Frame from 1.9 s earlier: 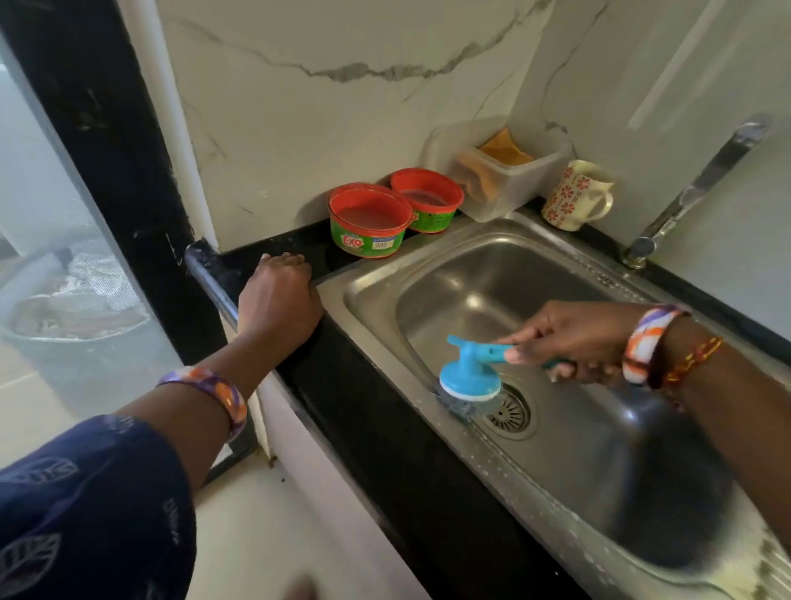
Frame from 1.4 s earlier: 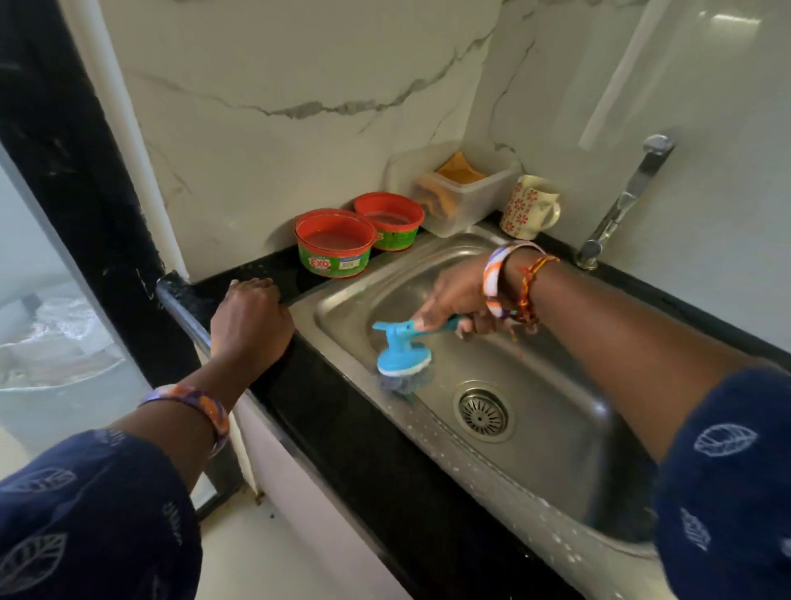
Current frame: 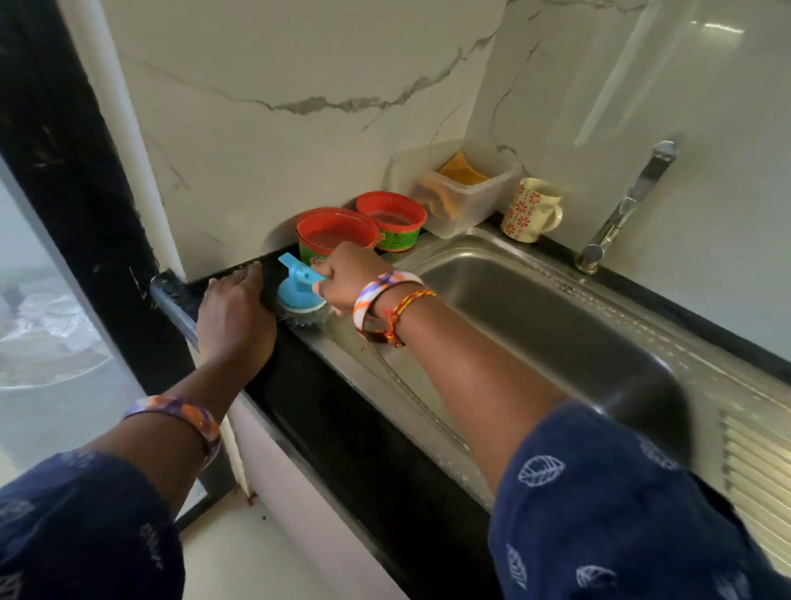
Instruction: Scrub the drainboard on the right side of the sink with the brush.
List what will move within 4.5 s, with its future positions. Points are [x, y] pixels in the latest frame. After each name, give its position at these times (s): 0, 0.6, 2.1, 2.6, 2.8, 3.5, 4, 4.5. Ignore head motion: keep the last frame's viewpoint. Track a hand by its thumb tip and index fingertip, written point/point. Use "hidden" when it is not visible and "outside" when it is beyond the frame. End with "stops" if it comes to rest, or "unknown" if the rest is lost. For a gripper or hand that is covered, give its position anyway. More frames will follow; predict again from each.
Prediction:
blue scrub brush: [305, 283] [447, 384] [366, 318] [331, 289] [338, 281] [346, 302] [428, 203] [388, 202]
left hand: [247, 302]/[257, 271] [265, 298]/[273, 301] [262, 303]/[266, 291] [264, 299]/[267, 292] [259, 303]/[264, 291] [264, 299]/[269, 290] [348, 242]/[349, 231] [393, 227]/[386, 220]
right hand: [317, 277]/[323, 286] [477, 398]/[450, 363] [392, 319]/[380, 327] [344, 290]/[339, 282] [352, 280]/[345, 272] [358, 301]/[364, 321] [434, 229]/[422, 218] [395, 208]/[395, 202]

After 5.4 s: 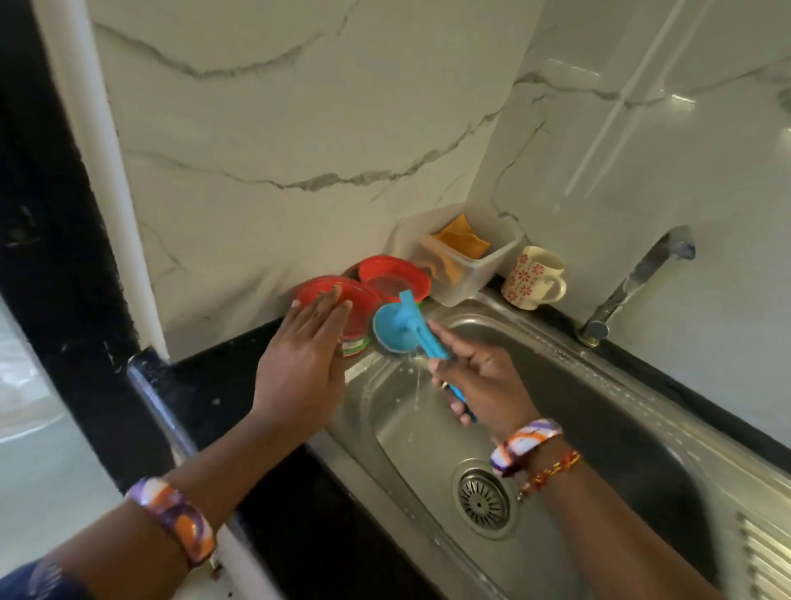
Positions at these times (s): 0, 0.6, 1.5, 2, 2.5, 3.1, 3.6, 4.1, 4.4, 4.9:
blue scrub brush: [413, 328] [463, 317] [483, 305] [396, 371] [395, 362] [438, 337] [433, 340] [412, 343] [406, 404] [431, 334]
left hand: [335, 344]/[342, 309] [314, 386]/[324, 346] [310, 386]/[318, 344] [308, 385]/[316, 346] [309, 389]/[317, 347] [305, 389]/[308, 366] [304, 387]/[308, 368] [306, 388]/[310, 367] [305, 385]/[311, 362] [304, 386]/[307, 368]
right hand: [427, 363]/[425, 313] [472, 335]/[470, 323] [503, 312]/[504, 302] [412, 396]/[407, 365] [407, 381]/[402, 353] [445, 346]/[443, 330] [447, 349]/[440, 329] [439, 346]/[437, 345] [423, 402]/[411, 383] [439, 342]/[427, 332]

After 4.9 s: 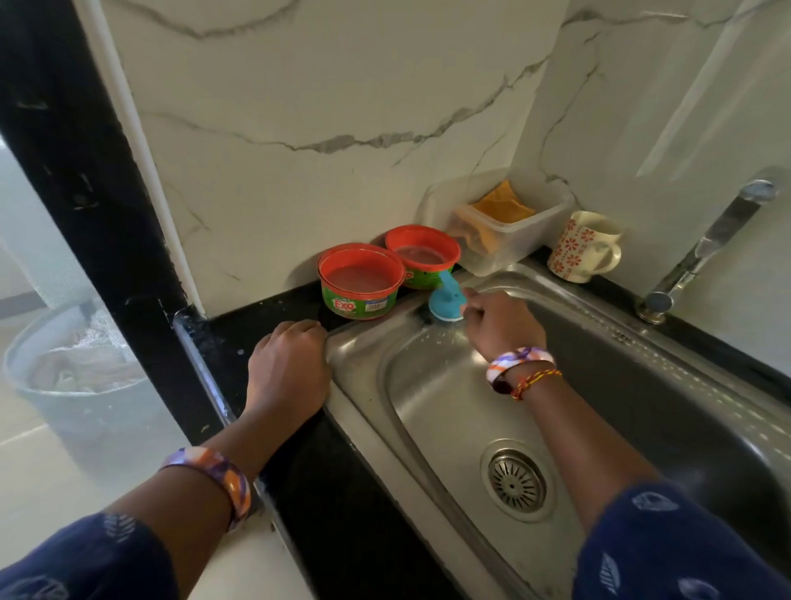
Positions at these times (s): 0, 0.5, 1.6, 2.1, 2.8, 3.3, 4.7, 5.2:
blue scrub brush: [451, 298] [463, 302] [510, 284] [421, 321] [541, 270] [359, 349] [468, 450] outside
left hand: [319, 342]/[325, 327] [317, 347]/[323, 330] [318, 349]/[323, 332] [317, 346]/[321, 334] [317, 345]/[323, 328] [312, 350]/[318, 332] [309, 344]/[315, 340] [386, 476]/[383, 485]
right hand: [457, 305]/[449, 297] [478, 311]/[473, 292] [529, 289]/[529, 277] [434, 337]/[434, 314] [547, 281]/[552, 278] [386, 361]/[379, 333] [492, 461]/[487, 440] outside

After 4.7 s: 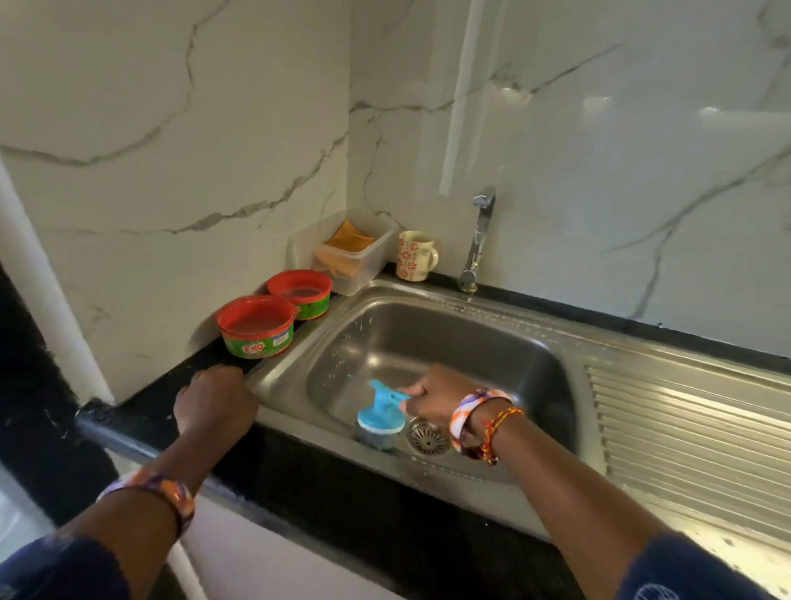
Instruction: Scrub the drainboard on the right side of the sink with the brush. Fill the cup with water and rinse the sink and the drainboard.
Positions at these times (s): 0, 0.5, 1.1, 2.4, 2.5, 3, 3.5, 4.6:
blue scrub brush: [387, 407] [657, 515] [462, 440] [184, 409] [184, 409] [184, 409] hidden hidden
cream mug with red flowers: [415, 256] [415, 256] [415, 256] [415, 256] [415, 256] [415, 256] [415, 256] [462, 299]
left hand: [236, 385]/[239, 382] [339, 438]/[338, 448] [267, 445]/[251, 444] [375, 422]/[379, 395] [417, 423]/[419, 392] [500, 401]/[499, 386] [413, 308]/[409, 305] [458, 253]/[444, 264]
right hand: [402, 399]/[396, 393] [668, 500]/[666, 474] [465, 437]/[471, 429] [416, 393]/[384, 350] [463, 400]/[431, 373] [561, 390]/[532, 373] [454, 296]/[451, 277] [480, 273]/[480, 293]

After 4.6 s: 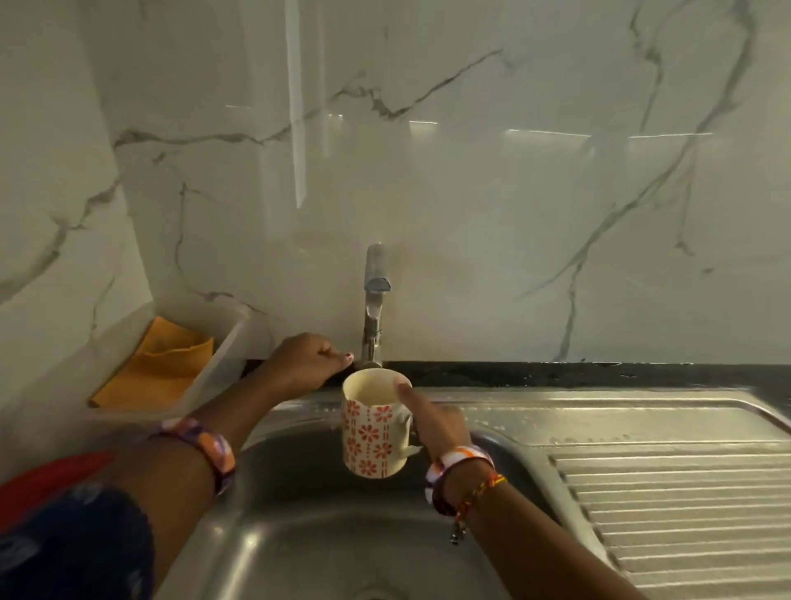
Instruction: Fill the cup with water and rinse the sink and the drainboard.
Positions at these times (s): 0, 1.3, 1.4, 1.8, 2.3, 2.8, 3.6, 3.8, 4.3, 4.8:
cream mug with red flowers: [376, 423] [369, 470] [368, 470] [366, 465] [365, 476] [365, 503] [366, 533] [366, 533] [365, 534] [361, 540]
left hand: [352, 350]/[334, 369] [357, 367]/[359, 380] stops
right hand: [395, 381]/[397, 402] [388, 446]/[388, 469] [388, 447]/[388, 467] [386, 441]/[388, 458] [384, 450]/[386, 468] [383, 476]/[387, 492] [380, 507]/[387, 524] [379, 506]/[388, 523] [377, 508]/[386, 522] [372, 514]/[380, 528]

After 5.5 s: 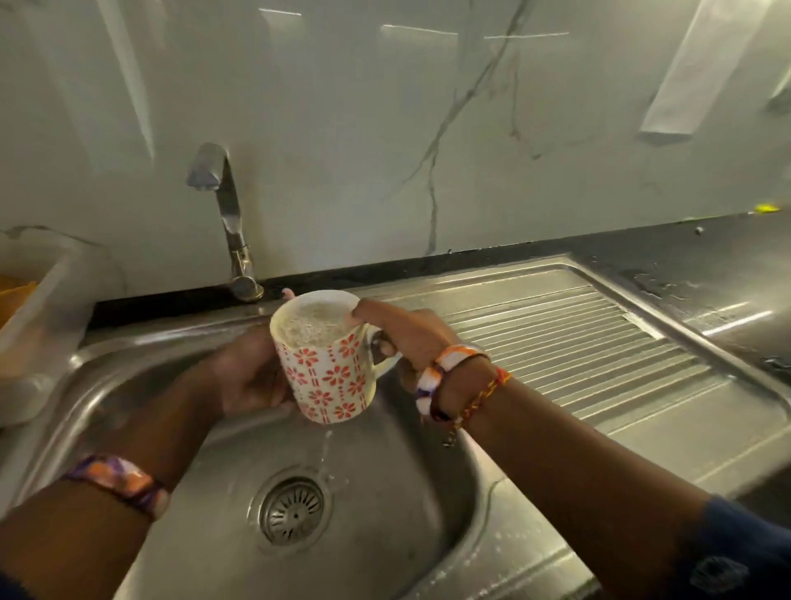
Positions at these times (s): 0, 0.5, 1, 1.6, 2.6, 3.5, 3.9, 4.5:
cream mug with red flowers: [324, 356] [602, 377] outside [773, 291] [710, 275] [598, 249] [563, 233] [670, 292]
left hand: [306, 308]/[342, 350] [596, 308]/[591, 361] [678, 367]/[635, 354] [674, 386]/[639, 349] [660, 324]/[627, 298] [557, 291]/[527, 269] [500, 289]/[458, 275] [668, 346]/[621, 313]
right hand: [354, 314]/[365, 333] [625, 327]/[645, 354] outside [784, 251]/outside [688, 250]/[704, 263] [575, 237]/[588, 230] [563, 217]/[582, 225] [664, 299]/[651, 278]

